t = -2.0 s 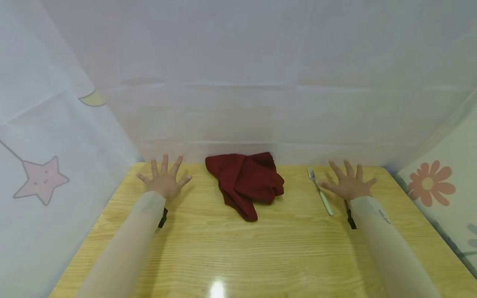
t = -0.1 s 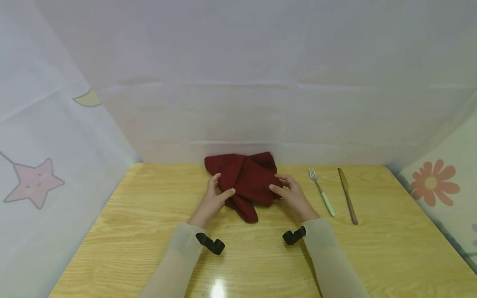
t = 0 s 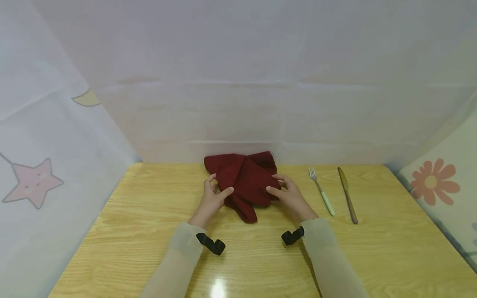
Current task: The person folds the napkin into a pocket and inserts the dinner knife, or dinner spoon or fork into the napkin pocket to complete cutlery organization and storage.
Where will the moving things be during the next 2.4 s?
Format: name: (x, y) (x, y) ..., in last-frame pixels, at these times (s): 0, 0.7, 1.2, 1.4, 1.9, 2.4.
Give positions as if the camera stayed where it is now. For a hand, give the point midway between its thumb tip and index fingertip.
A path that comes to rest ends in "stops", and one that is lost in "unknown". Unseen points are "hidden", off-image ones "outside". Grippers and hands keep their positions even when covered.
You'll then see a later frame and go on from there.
dark red cloth napkin: (247, 180) (248, 187) (243, 180) (238, 204) (239, 210) (239, 205)
left hand: (218, 181) (213, 180) (202, 168) (192, 167) (213, 190) (206, 179)
right hand: (263, 181) (264, 189) (280, 178) (279, 191) (271, 189) (283, 182)

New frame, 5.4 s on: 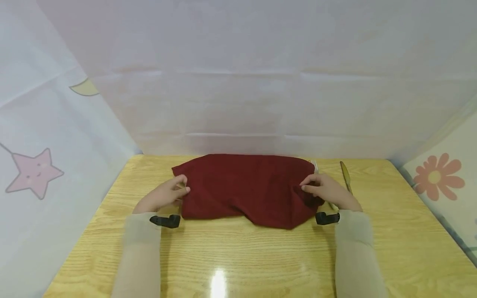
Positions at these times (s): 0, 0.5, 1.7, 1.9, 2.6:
dark red cloth napkin: (244, 188) (244, 187) (238, 180) (238, 179) (241, 208)
left hand: (181, 190) (177, 165) (156, 159) (158, 161) (169, 182)
right hand: (295, 187) (302, 167) (313, 160) (318, 160) (312, 188)

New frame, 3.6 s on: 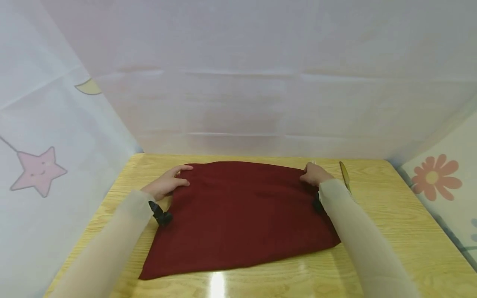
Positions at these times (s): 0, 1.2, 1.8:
dark red cloth napkin: (240, 215) (236, 224) hidden
left hand: (185, 175) (178, 159) unknown
right hand: (297, 179) (283, 185) unknown

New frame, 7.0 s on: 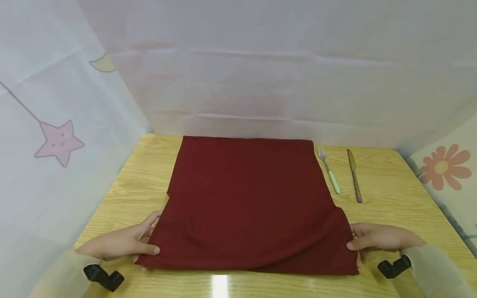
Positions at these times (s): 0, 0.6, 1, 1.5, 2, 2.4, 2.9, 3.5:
left hand: (157, 230) (174, 211) (192, 206) (190, 186) (177, 151) (181, 146) (186, 135) unknown
right hand: (338, 246) (317, 212) (305, 222) (308, 200) (309, 161) (307, 155) (302, 143) unknown

